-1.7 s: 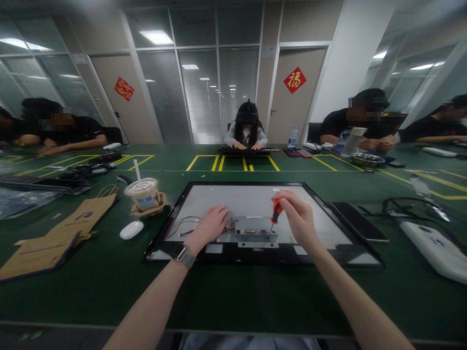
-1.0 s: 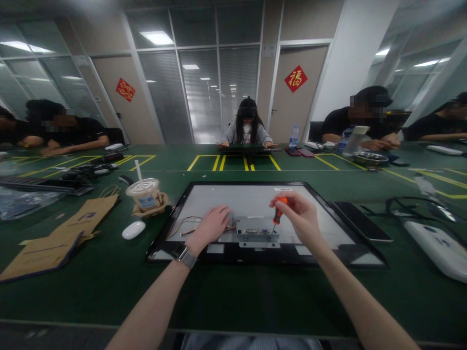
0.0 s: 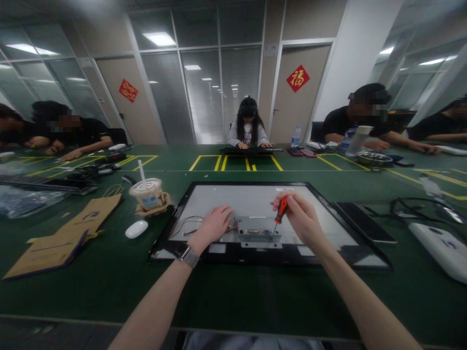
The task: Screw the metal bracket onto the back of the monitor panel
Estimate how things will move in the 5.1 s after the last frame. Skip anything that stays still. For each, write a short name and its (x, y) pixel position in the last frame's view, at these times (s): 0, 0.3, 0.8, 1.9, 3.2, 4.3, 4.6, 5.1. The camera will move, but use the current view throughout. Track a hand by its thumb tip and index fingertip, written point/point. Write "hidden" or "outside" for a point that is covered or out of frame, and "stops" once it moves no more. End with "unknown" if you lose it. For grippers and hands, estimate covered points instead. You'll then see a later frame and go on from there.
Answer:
right hand: (288, 197)/(278, 200) (280, 201)/(276, 203) stops

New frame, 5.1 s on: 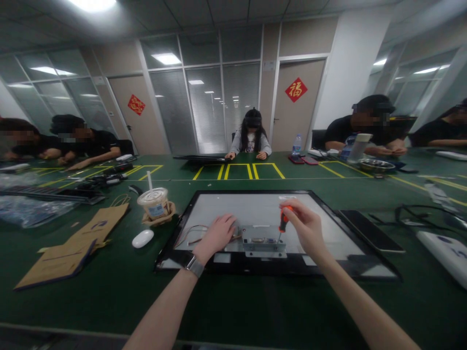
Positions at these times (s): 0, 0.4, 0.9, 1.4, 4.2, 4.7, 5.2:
left hand: (234, 227)/(237, 219) (234, 227)/(236, 219) (233, 227)/(236, 219) (233, 227)/(236, 220) (227, 210)/(231, 206) (234, 226)/(237, 219) (234, 226)/(237, 219)

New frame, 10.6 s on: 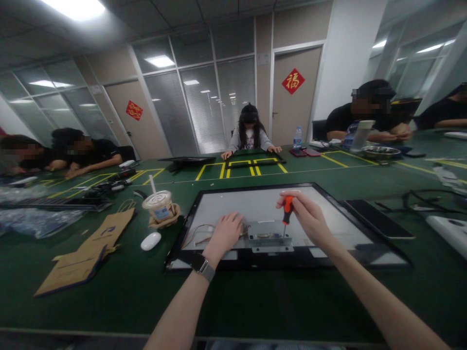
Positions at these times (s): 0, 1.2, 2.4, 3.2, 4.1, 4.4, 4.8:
right hand: (293, 199)/(282, 196) (287, 203)/(284, 201) (287, 202)/(283, 199) (292, 200)/(286, 203) (294, 199)/(284, 200) (283, 207)/(286, 204) (292, 199)/(282, 197)

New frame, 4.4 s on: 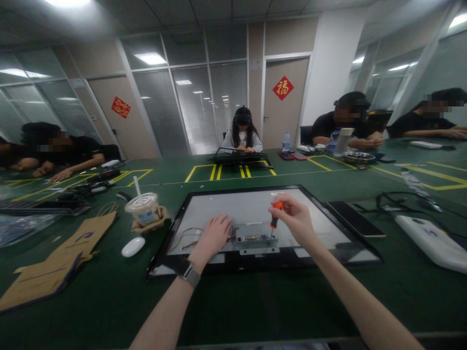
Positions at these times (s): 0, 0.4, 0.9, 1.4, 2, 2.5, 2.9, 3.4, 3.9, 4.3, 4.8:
right hand: (270, 209)/(273, 206) (278, 201)/(269, 199) (275, 204)/(269, 204) (277, 201)/(269, 198) (273, 205)/(269, 202) (273, 208)/(270, 207) (275, 204)/(270, 206) (277, 202)/(269, 198) (277, 201)/(267, 197) (269, 210)/(269, 208) (273, 206)/(268, 202)

